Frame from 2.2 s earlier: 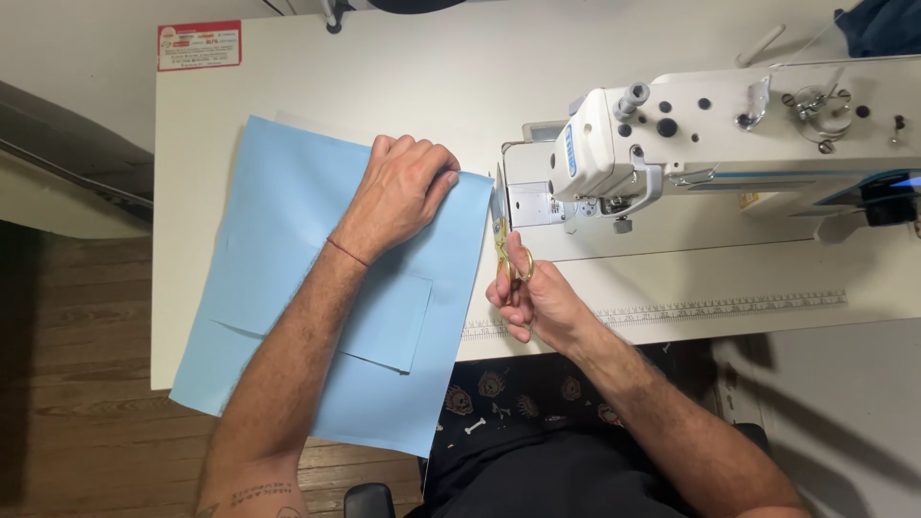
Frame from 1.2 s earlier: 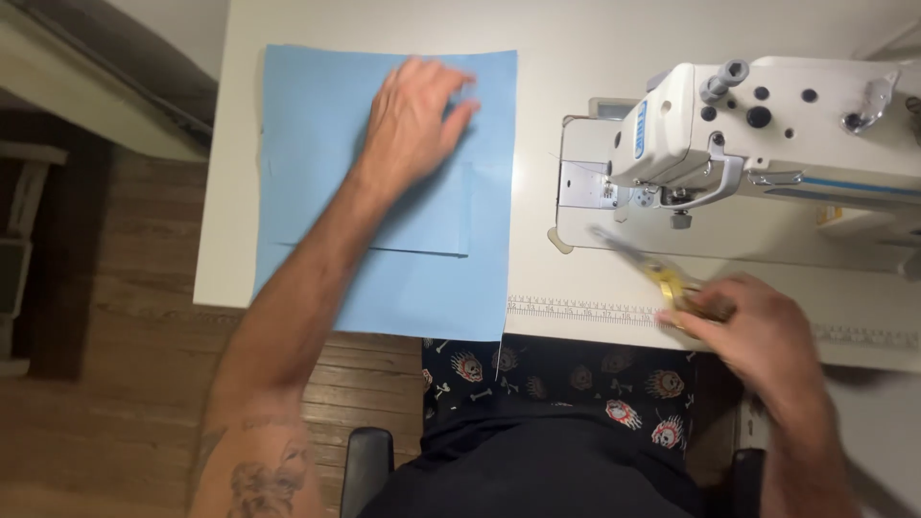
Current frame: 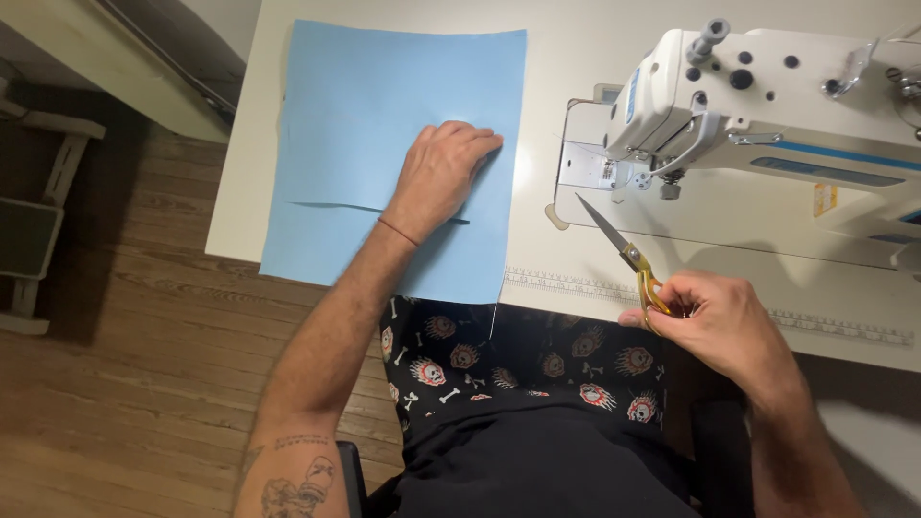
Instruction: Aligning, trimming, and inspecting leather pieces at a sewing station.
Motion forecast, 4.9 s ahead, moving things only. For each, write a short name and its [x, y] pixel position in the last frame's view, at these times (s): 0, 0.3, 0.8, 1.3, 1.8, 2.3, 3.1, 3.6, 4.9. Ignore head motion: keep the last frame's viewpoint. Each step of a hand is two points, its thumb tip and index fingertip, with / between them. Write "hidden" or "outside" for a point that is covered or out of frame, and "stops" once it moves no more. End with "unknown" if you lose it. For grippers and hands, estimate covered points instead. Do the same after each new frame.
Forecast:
gold-handled scissors: [636, 262] [628, 255] [538, 192] [506, 164] [659, 253] [714, 279] [587, 330] [525, 348] [514, 297]
left hand: [480, 152]/[499, 142] [479, 142]/[492, 141] [458, 121]/[456, 99] [460, 120]/[454, 103] [358, 252]/[325, 209] [485, 334]/[478, 330] [494, 368]/[512, 397] [420, 380]/[446, 399] [390, 326]/[400, 349]
right hand: [626, 318]/[682, 324] [613, 312]/[666, 317] [530, 244]/[581, 246] [512, 221]/[555, 211] [661, 302]/[695, 290] [740, 321]/[746, 308] [640, 347]/[643, 363] [581, 349]/[618, 371] [577, 335]/[602, 295]

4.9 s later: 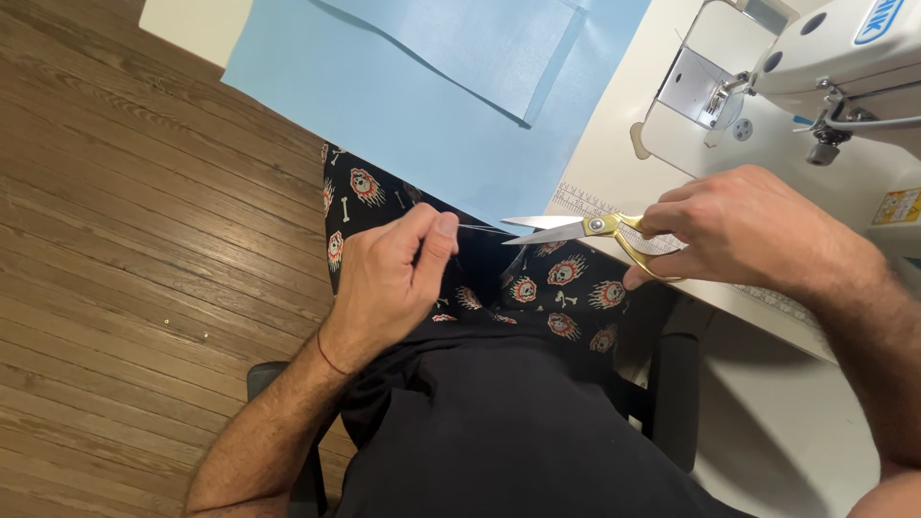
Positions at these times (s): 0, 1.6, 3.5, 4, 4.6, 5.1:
gold-handled scissors: [600, 226] [801, 259] [794, 269] stops
blue, white and black leather piece: [439, 69] [458, 16] [410, 16] [402, 57] [415, 54] [387, 1]
left hand: [448, 222]/[443, 252] [446, 233]/[478, 221] outside outside [366, 240]/[312, 248] [203, 37]/[27, 2]
right hand: [632, 284]/[672, 248] [744, 300]/[770, 275] [496, 287]/[523, 211] [454, 139]/[450, 61] [471, 80]/[481, 24] [464, 27]/outside

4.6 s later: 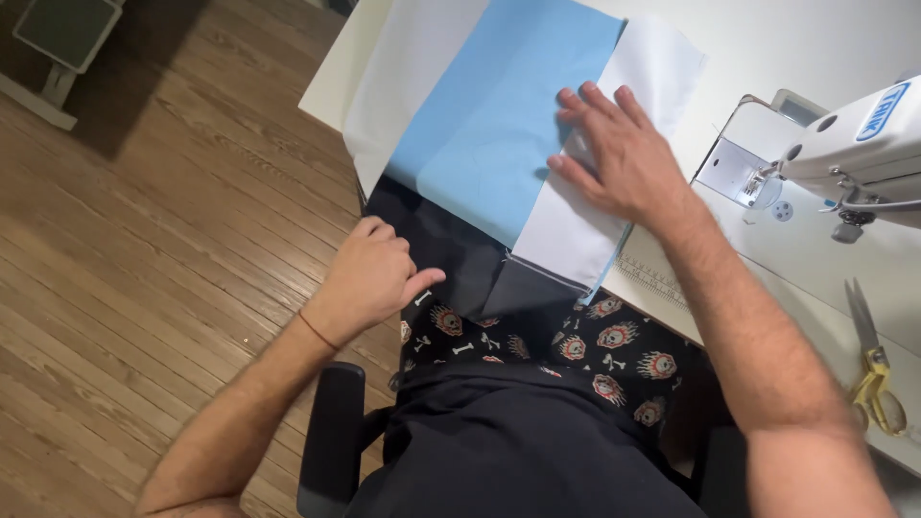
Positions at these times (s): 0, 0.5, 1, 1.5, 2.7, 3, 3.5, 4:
blue, white and black leather piece: [504, 137] [482, 99] [480, 159] [484, 233] outside outside [642, 467] [535, 387]
left hand: [446, 278]/[400, 282] [356, 119]/[263, 95] [322, 143]/[328, 151] [322, 185]/[334, 180] [326, 450]/[342, 483] outside outside/[523, 460] outside
right hand: [549, 158]/[561, 117] [547, 118]/[594, 38] [535, 141]/[562, 84] [633, 84]/[631, 76] outside outside outside [699, 94]/[696, 166]

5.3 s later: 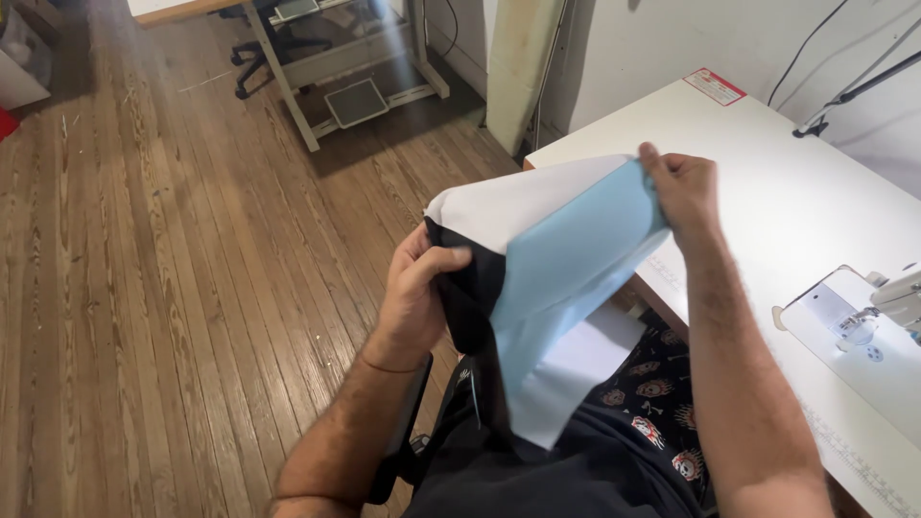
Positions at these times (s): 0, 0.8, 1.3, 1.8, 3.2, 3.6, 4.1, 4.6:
blue, white and black leather piece: [547, 273] [525, 217] [591, 213] [674, 194] [590, 312] [488, 267] [472, 288] [499, 333]
left hand: [466, 254]/[466, 228] [355, 200]/[370, 198] [428, 241]/[435, 243] [531, 267]/[524, 201] [559, 184]/[580, 183] [436, 165]/[429, 168] [440, 258]/[439, 228] [507, 170]/[517, 166]
right hand: [641, 145]/[654, 186] [666, 72]/[701, 136] [742, 44]/[741, 99] [839, 94]/[860, 141] [688, 219]/[693, 171] [580, 210]/[583, 184] [603, 205]/[544, 187] [563, 253]/[516, 180]

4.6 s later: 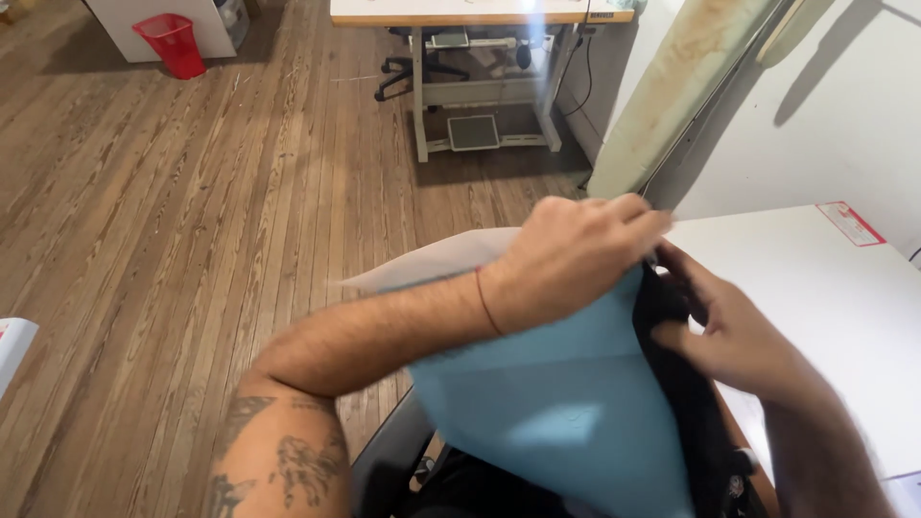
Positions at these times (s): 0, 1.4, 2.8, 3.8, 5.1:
blue, white and black leather piece: [576, 381] [613, 356] [644, 344] [618, 314] [441, 341]
left hand: [637, 235]/[651, 234] [681, 286]/[669, 260] [635, 379]/[655, 343] [604, 325]/[620, 295] [299, 280]/[320, 318]
right hand: [663, 329]/[637, 247] [671, 212]/[676, 246] [670, 196]/[672, 228] [763, 212]/[706, 232] [526, 259]/[527, 243]

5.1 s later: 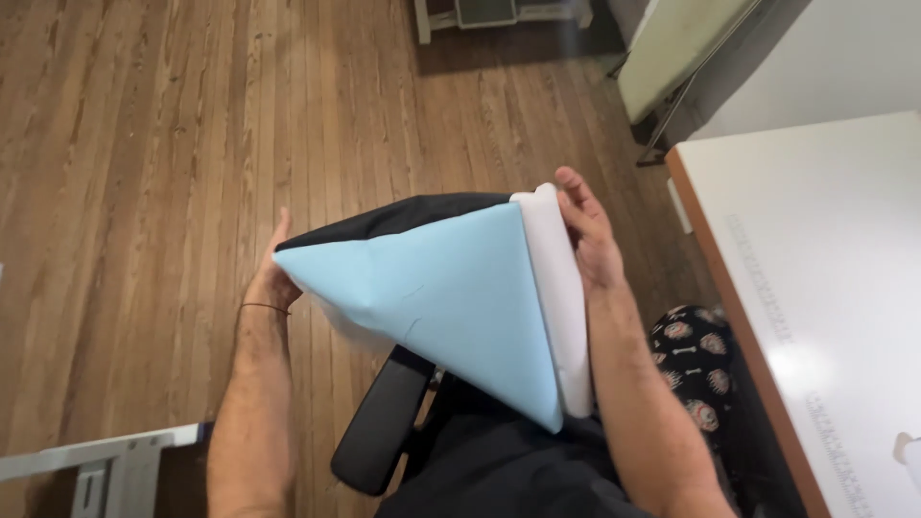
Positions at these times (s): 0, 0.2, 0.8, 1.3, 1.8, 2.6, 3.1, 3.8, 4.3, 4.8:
blue, white and black leather piece: [453, 288] [500, 261] [595, 207] [542, 218] [521, 209] [668, 207] [791, 217] [807, 267] [855, 244] [865, 234]
left hand: [287, 214]/[316, 255] [285, 155]/[307, 168] [545, 109]/[561, 92] [514, 121]/[530, 102] [498, 198]/[501, 134] [706, 58]/[709, 6] [618, 279]/[634, 280] [740, 64]/[739, 66] [691, 247]/[711, 188] [720, 178]/[731, 155]
right hand: [559, 199]/[561, 177] [594, 170]/[598, 152] [529, 213]/[516, 222] [533, 225]/[513, 251] [590, 247]/[547, 185] [777, 123]/[775, 86] outside outside outside [774, 373]/[916, 373]

